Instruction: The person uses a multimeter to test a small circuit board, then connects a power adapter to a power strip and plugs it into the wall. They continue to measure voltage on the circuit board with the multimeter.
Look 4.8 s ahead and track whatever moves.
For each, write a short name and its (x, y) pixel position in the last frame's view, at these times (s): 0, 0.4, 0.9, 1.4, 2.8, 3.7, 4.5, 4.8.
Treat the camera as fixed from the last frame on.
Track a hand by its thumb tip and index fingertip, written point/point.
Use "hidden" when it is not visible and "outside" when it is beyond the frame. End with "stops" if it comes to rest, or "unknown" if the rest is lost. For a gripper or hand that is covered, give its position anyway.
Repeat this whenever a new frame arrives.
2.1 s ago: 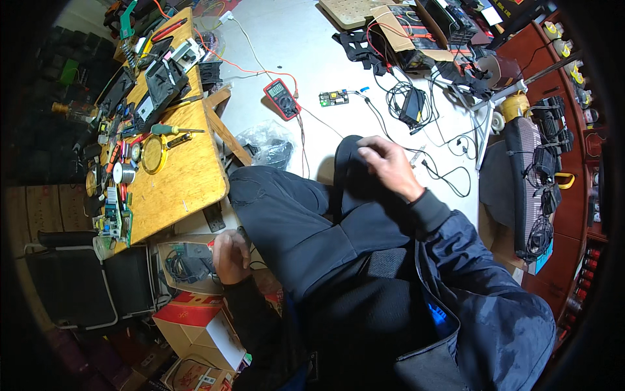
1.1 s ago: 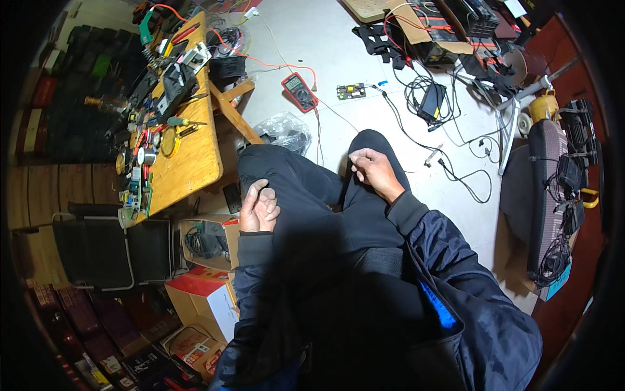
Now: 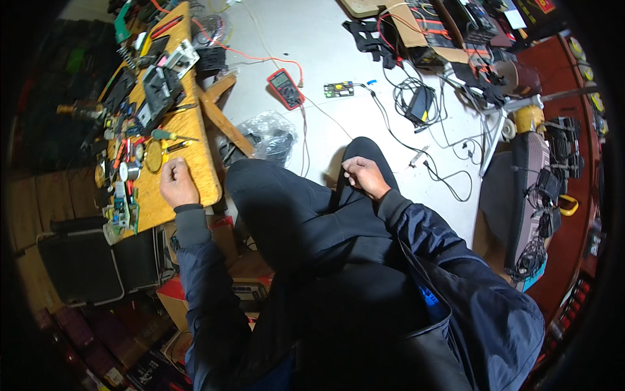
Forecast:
white power strip: (418, 156) (418, 156) (418, 156) (417, 163) (350, 159) (319, 175) stops
black adapter plug with cord: (427, 164) (427, 164) (427, 164) (422, 171) (366, 164) (333, 189) (341, 179) (339, 179)
left hand: (179, 157)/(182, 164) (173, 160)/(175, 162) (162, 160)/(165, 164) (161, 172)/(166, 175) (341, 174)/(341, 166) (317, 164)/(316, 161) (294, 164)/(312, 160) (292, 164)/(312, 158)
right hand: (347, 167)/(345, 167) (345, 166)/(342, 168) (404, 161)/(399, 159) (418, 175)/(426, 167) (364, 160)/(371, 165) (329, 187)/(332, 197) (339, 191)/(347, 180) (338, 191)/(341, 177)

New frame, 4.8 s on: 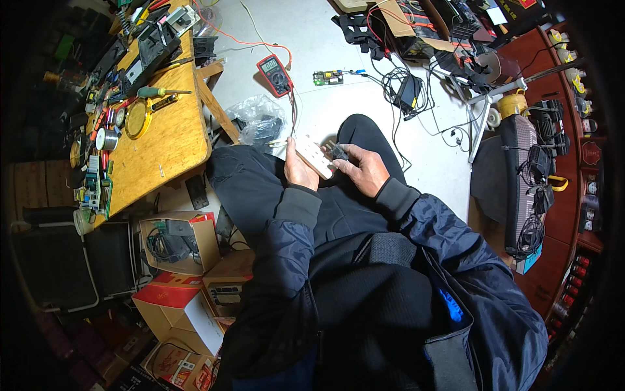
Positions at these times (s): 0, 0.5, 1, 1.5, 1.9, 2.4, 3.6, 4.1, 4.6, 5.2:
left hand: (285, 139)/(306, 135) (284, 138)/(306, 136) (285, 137)/(307, 138) (285, 137)/(307, 137) (285, 137)/(307, 137) (285, 137)/(307, 137) (287, 136)/(309, 134) (298, 134)/(312, 128) (316, 138)/(323, 134) (317, 139)/(324, 136)
right hand: (338, 163)/(340, 150) (338, 163)/(346, 142) (338, 163)/(347, 145) (338, 163)/(347, 146) (339, 163)/(346, 146) (338, 163)/(345, 146) (338, 163)/(342, 150) (335, 163)/(339, 164) stops

